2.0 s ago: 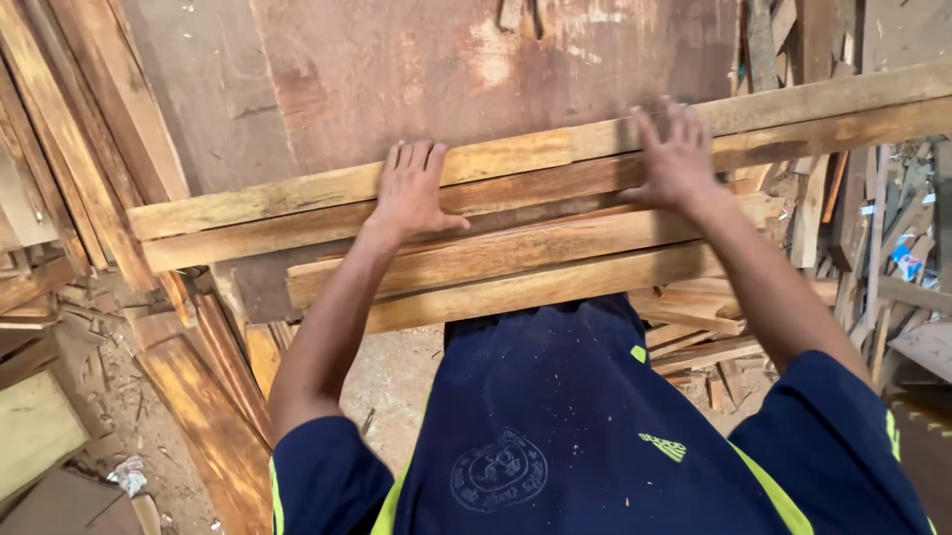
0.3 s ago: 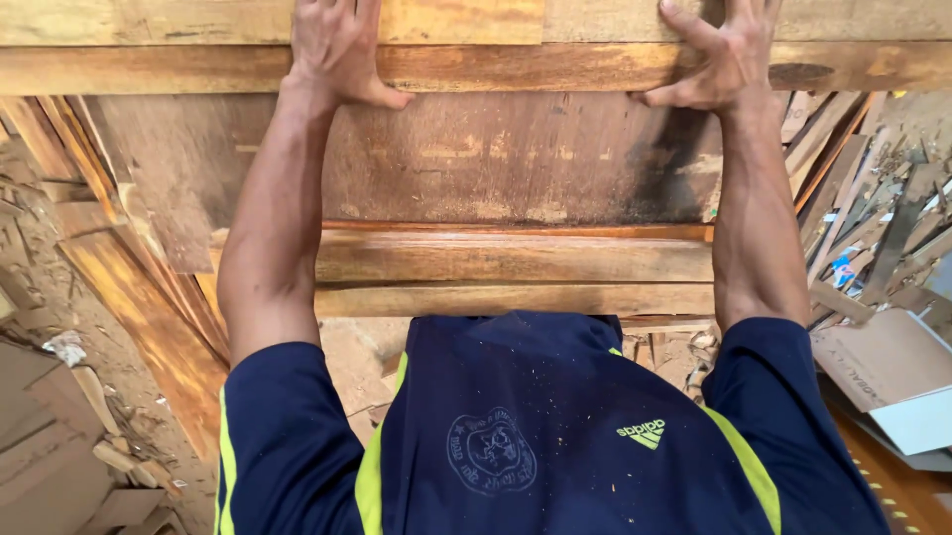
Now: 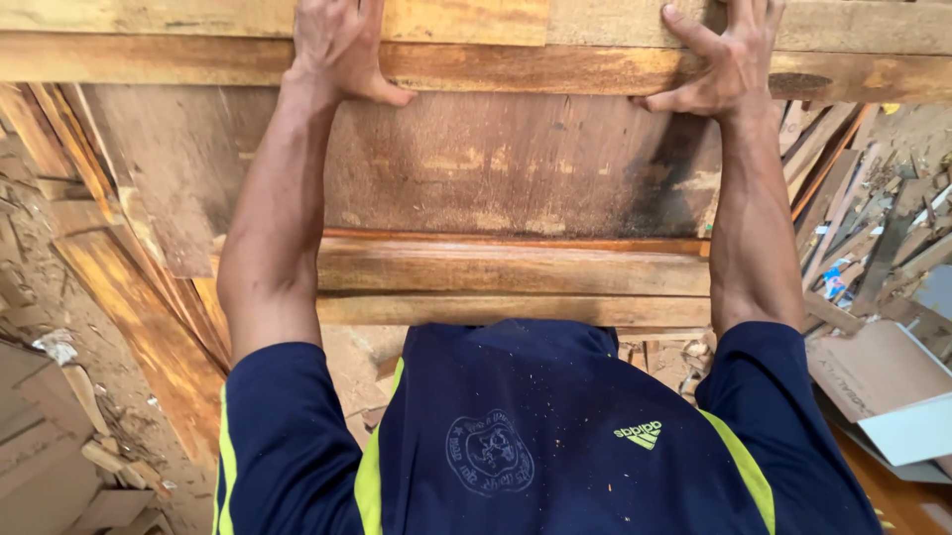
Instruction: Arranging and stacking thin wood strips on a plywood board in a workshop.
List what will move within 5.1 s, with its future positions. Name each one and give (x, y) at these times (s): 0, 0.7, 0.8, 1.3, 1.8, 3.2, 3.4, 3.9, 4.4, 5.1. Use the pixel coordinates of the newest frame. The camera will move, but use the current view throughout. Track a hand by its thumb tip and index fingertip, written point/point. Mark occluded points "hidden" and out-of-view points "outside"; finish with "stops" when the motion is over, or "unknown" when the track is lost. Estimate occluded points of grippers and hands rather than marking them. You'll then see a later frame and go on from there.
pair of wood strips with a dark knot: (506, 45) (489, 30) (478, 27) (800, 43) (725, 96) (642, 181) (625, 189) (512, 200) (465, 172) (458, 200)
short yellowish wood strip: (246, 20) (173, 15) (162, 17) (166, 45) (168, 145) (326, 391) (326, 391) (326, 391) (388, 278) (284, 188)
right hand: (648, 111)/(671, 22) (629, 100)/outside (629, 94)/outside (641, 78)/outside (644, 122)/(694, 33) (555, 221)/(569, 141) (488, 221)/(489, 144) (409, 269)/(391, 195) (548, 282)/(554, 220) (460, 193)/(461, 132)

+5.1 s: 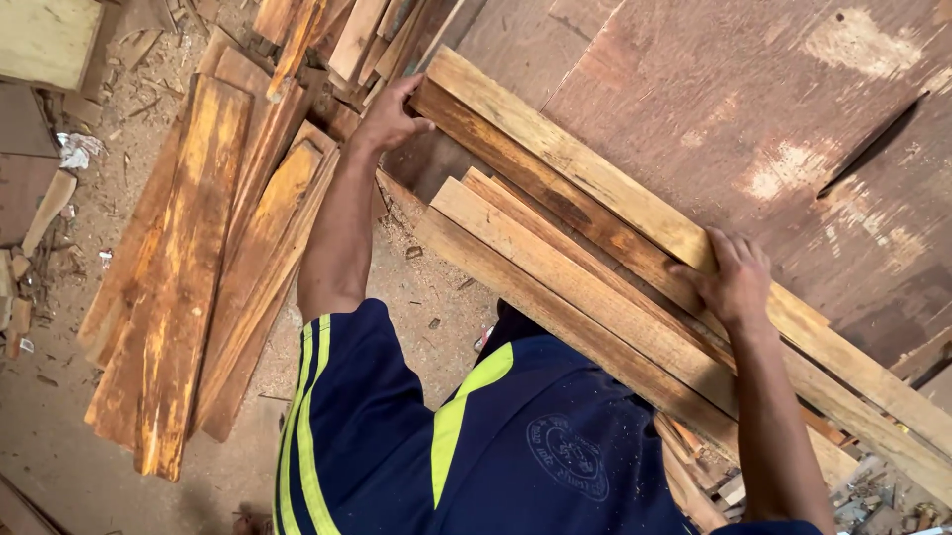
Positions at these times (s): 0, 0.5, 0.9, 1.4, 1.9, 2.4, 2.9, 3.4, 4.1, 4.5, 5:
pair of wood strips with a dark knot: (677, 279) (721, 294) (735, 310) (771, 333) (805, 328) (774, 235) (787, 225) (800, 215) (781, 183) (763, 182) (606, 172)
short yellowish wood strip: (625, 190) (647, 211) (662, 233) (750, 270) (774, 250) (706, 140) (718, 134) (732, 118) (690, 81) (669, 81) (639, 165)
left hand: (436, 131)/(421, 73) (443, 85)/(417, 75) (433, 107)/(406, 89) (555, 141)/(538, 98) (678, 299)/(754, 293) (646, 207)/(722, 200) (655, 200)/(735, 187) (667, 186)/(747, 168) (679, 176)/(769, 155) (675, 186)/(769, 158) (625, 211)/(680, 193)
right hand: (671, 273)/(711, 228) (678, 272)/(704, 231) (695, 301)/(740, 253) (794, 397)/(855, 342) (781, 385)/(848, 329) (779, 317)/(850, 266) (800, 308)/(870, 258) (806, 302)/(883, 253) (830, 288)/(914, 228) (834, 293)/(917, 235) (880, 397)/outside

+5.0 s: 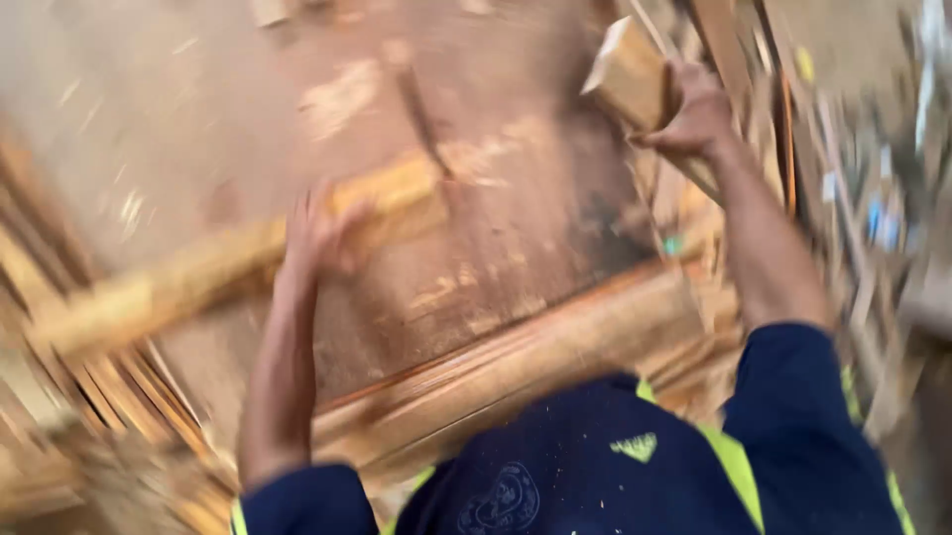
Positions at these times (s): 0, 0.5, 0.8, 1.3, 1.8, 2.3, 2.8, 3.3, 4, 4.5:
pair of wood strips with a dark knot: (253, 267) (306, 284) (301, 278) (332, 248) (304, 366) (282, 416) (275, 456) (291, 482) (188, 445) hidden
short yellowish wood strip: (238, 253) (294, 262) (291, 258) (318, 229) (286, 348) (267, 396) (257, 436) (277, 455) (179, 436) hidden
pair of short wood offcuts: (654, 104) (739, 286) (760, 298) hidden hidden hidden hidden hidden hidden hidden
left hand: (367, 242)/(367, 201) (342, 304)/(320, 220) (304, 305)/(283, 224) (316, 297)/(313, 202) (392, 384)/(389, 282) (308, 356)/(259, 322) (199, 410)/(237, 386) (255, 358)/(286, 346) (298, 499)/(309, 502) (317, 460)/(324, 459)
right hand: (632, 143)/(665, 66) (709, 288)/(767, 257) (694, 325)/(711, 267) (660, 216)/(693, 173) (534, 305)/(463, 247) (519, 323)/(501, 240) (500, 328)/(489, 295) (470, 365)/(475, 318) (230, 510)/(178, 490) (155, 479)/(130, 436)

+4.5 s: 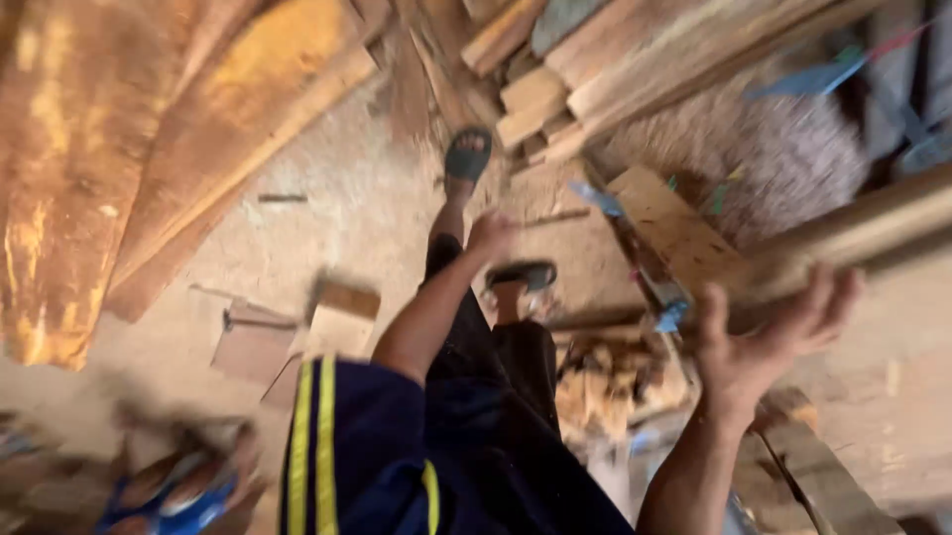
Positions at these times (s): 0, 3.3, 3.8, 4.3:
left hand: (520, 227)/(512, 222) (485, 34)/(451, 8) (532, 16)/outside outside

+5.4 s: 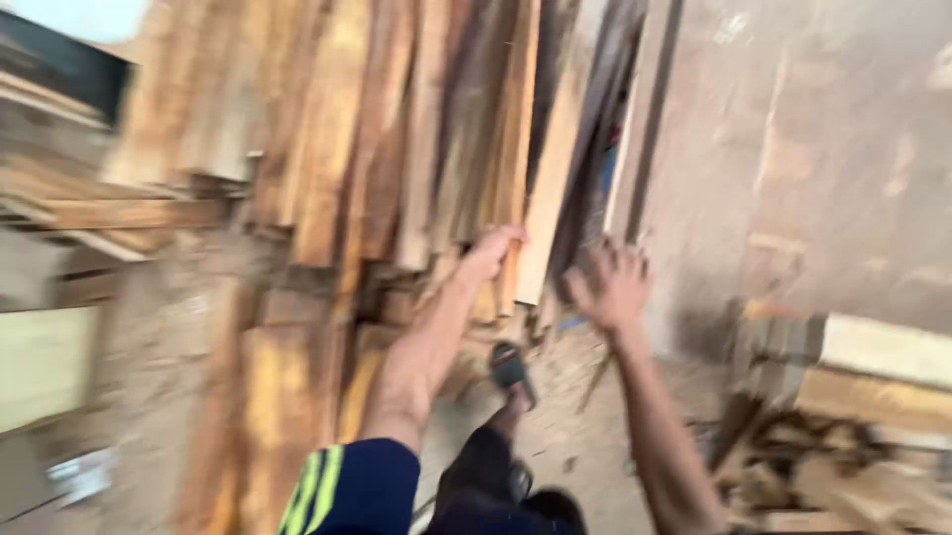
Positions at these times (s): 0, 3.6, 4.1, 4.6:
pair of long pale and orange wood strips: (524, 149) (643, 362) (655, 285) (727, 247)
left hand: (524, 229)/(524, 230) (586, 338)/(622, 308) (736, 383)/(701, 344) (619, 244)/(633, 204)
right hand: (567, 277)/(588, 245) outside outside (920, 378)/outside

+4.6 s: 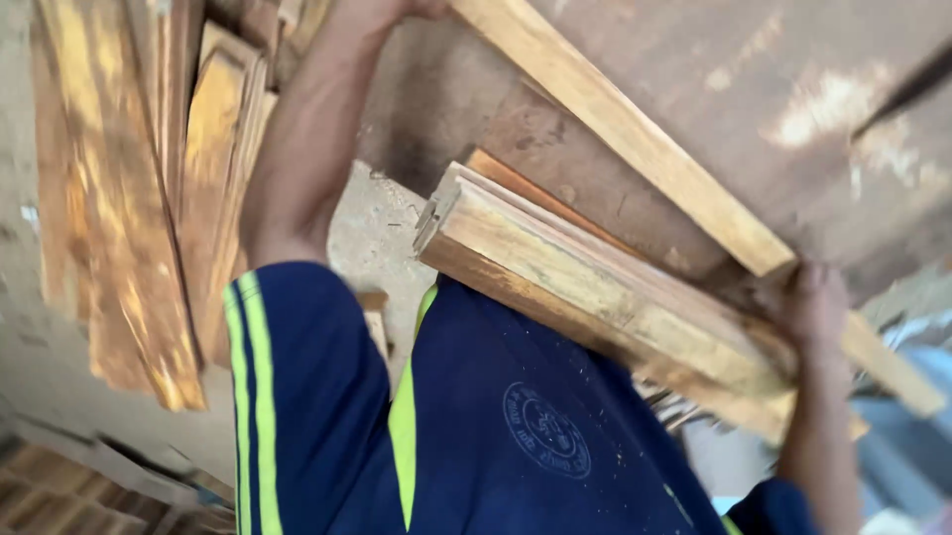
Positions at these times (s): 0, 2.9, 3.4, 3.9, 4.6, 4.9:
pair of long pale and orange wood strips: (602, 111) (565, 94) (578, 114) (677, 159) (886, 204) (879, 150)
right hand: (762, 292)/(799, 263) (723, 235)/(792, 171) (721, 214)/(769, 150) (827, 278)/(863, 249) outside outside

